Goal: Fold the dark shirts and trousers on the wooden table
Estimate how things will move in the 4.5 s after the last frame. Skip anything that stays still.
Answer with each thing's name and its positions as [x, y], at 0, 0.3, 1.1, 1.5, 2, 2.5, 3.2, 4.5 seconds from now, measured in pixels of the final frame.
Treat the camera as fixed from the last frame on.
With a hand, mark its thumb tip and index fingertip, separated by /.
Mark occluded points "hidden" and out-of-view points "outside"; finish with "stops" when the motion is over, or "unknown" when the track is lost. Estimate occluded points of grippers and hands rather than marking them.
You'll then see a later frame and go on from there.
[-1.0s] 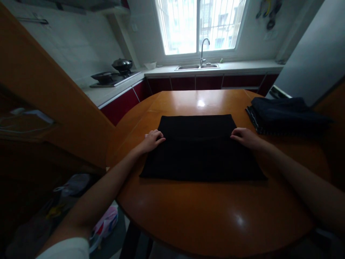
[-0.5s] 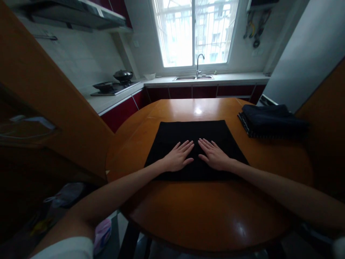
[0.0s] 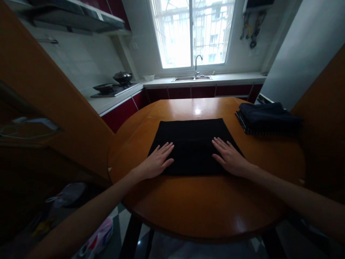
black trousers: [194, 145] [194, 147] [194, 149] [194, 153] [194, 152] [194, 148] [195, 155] [194, 158]
left hand: [171, 159]/[173, 146] [154, 164]/[158, 151] [162, 124]/[159, 124] [163, 122]/[161, 122] [164, 123]/[161, 123] [158, 119]/[159, 118] [141, 162]/[144, 161] [199, 152]/[199, 140]
right hand: [215, 154]/[213, 141] [230, 156]/[229, 147] unknown

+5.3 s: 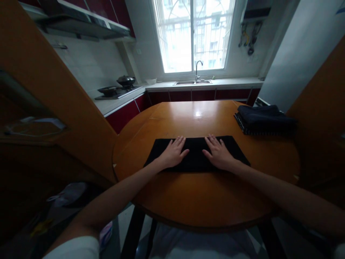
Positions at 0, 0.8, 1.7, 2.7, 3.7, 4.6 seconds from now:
black trousers: [196, 154] [194, 147] [192, 145] [190, 144] [193, 143] [187, 143]
left hand: [187, 151]/[184, 140] [194, 157]/[198, 146] [199, 141]/[199, 133] [202, 144]/[203, 135] [209, 141]/[210, 132] [199, 131]/[199, 119]
right hand: [205, 150]/[207, 139] [201, 155]/[201, 143] [199, 139]/[201, 131] [226, 132]/[228, 131] [217, 129]/[216, 123] [216, 125]/[211, 123]

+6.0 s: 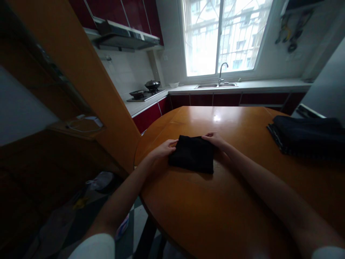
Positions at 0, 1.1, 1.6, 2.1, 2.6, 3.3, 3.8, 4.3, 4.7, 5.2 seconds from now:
left hand: [176, 148]/[180, 138] [194, 147]/[194, 139] [191, 152]/[196, 144] [177, 163]/[181, 165] [195, 148]/[197, 141] [212, 172]/[215, 163] [212, 174]/[212, 172] [191, 146]/[191, 138] [182, 145]/[179, 145] [185, 147]/[183, 144]
right hand: [202, 137]/[203, 139] [202, 168]/[194, 158] [211, 167]/[197, 160] [211, 169]/[195, 162] [202, 157]/[196, 148] [214, 138]/[211, 140] [215, 139]/[212, 140] [198, 145]/[199, 139] [208, 141]/[212, 143] [207, 142]/[208, 143]

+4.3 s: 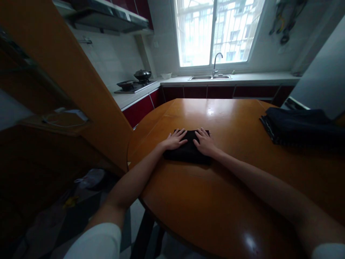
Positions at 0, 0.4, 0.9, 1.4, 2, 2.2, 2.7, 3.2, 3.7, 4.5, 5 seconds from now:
black trousers: [189, 147] [189, 146] [191, 144] [241, 122] [340, 132] outside [303, 120] [297, 124] [303, 123] [307, 120] [307, 120]
left hand: [187, 138]/[187, 131] [177, 138]/[174, 138] [181, 140]/[178, 137] [219, 115]/[203, 100] [305, 114]/[294, 98] [320, 93]/[306, 77] [281, 105]/[270, 97] [303, 115]/[296, 108] [297, 108]/[289, 105] [216, 135]/[216, 129] [217, 137]/[218, 131]
right hand: [194, 138]/[195, 131] [204, 133]/[208, 135] [203, 135]/[204, 135] [259, 121]/[262, 114] outside outside [314, 105]/[320, 108] [295, 108]/[295, 104] [316, 97]/[314, 100] [219, 132]/[220, 127] [216, 137]/[216, 131]

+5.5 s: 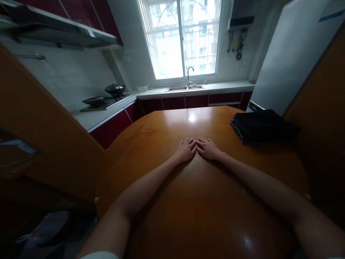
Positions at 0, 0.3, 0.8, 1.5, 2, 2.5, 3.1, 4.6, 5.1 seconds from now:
black trousers: [263, 124] [263, 124] [263, 124] [259, 123] [229, 129] [207, 147] [208, 145] [198, 170] [196, 164]
right hand: [196, 148]/[195, 141] [197, 147]/[195, 141] [229, 128]/[222, 122] [263, 128]/[260, 125] [214, 139]/[216, 146] [219, 149]/[207, 140] [223, 148]/[221, 144] [192, 138]/[195, 143] [203, 121]/[202, 128]

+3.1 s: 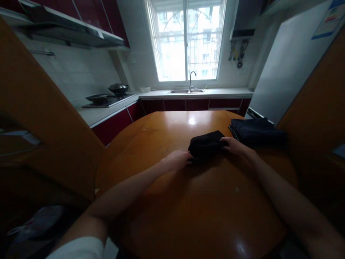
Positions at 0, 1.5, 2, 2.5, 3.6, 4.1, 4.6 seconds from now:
black trousers: [206, 145] [195, 167] [192, 158] [153, 78] [138, 133] [139, 132] hidden
left hand: [191, 164]/[193, 164] [189, 146]/[192, 136] [171, 105]/[170, 106] [133, 55]/[135, 52] [156, 141]/[156, 132] [153, 136]/[153, 135] unknown
right hand: [221, 149]/[219, 146] [191, 138]/[194, 143] [203, 123]/[201, 129] [194, 134]/[193, 140] [190, 148]/[190, 153] [190, 148]/[190, 153] [189, 148]/[189, 150]

